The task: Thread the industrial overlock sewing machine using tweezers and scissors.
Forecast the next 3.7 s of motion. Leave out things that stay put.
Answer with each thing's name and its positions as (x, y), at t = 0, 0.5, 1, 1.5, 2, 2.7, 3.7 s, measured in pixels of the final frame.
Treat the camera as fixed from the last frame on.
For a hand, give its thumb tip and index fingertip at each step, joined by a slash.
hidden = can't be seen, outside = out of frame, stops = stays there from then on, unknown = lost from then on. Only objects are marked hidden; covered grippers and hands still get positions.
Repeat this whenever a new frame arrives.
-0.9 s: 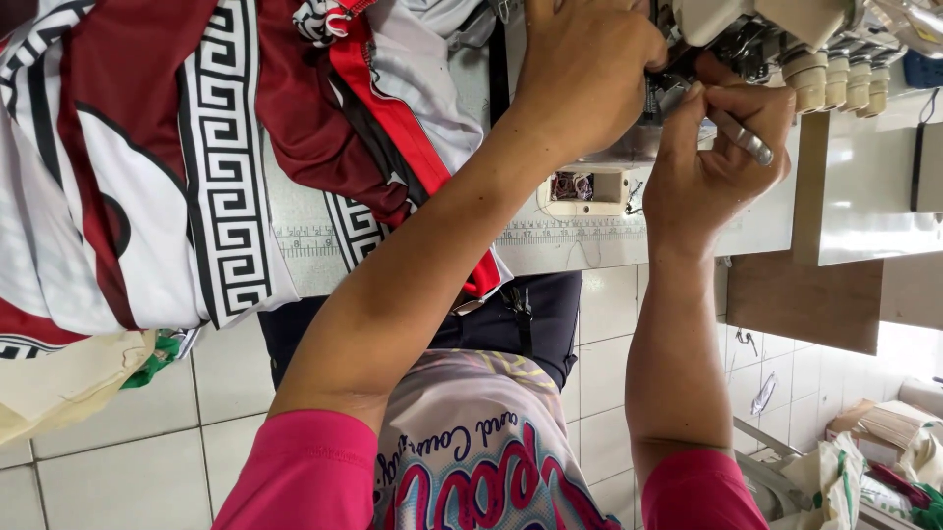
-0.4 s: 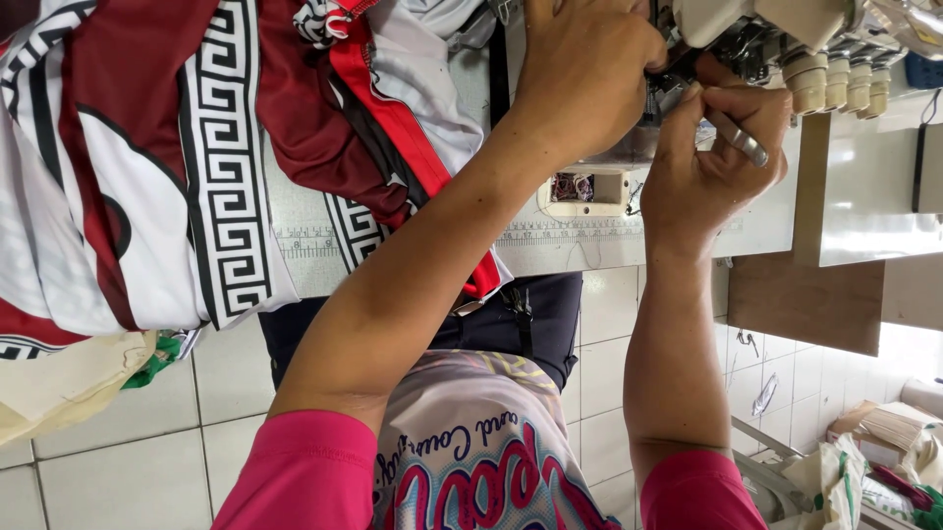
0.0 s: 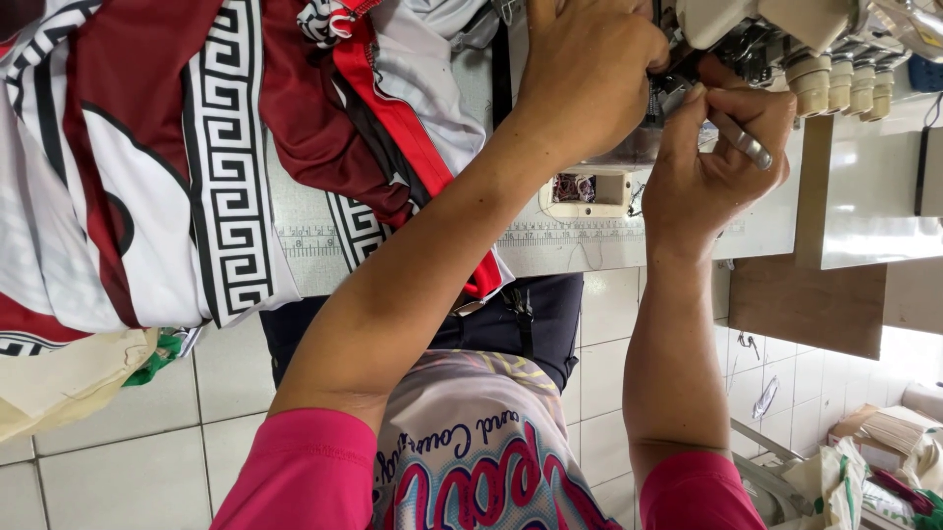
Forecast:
left hand: (629, 68)/(652, 91) (627, 68)/(652, 95) (634, 85)/(649, 86) (637, 29)/(645, 48) (640, 52)/(638, 79) (639, 53)/(646, 82) (637, 75)/(650, 50)

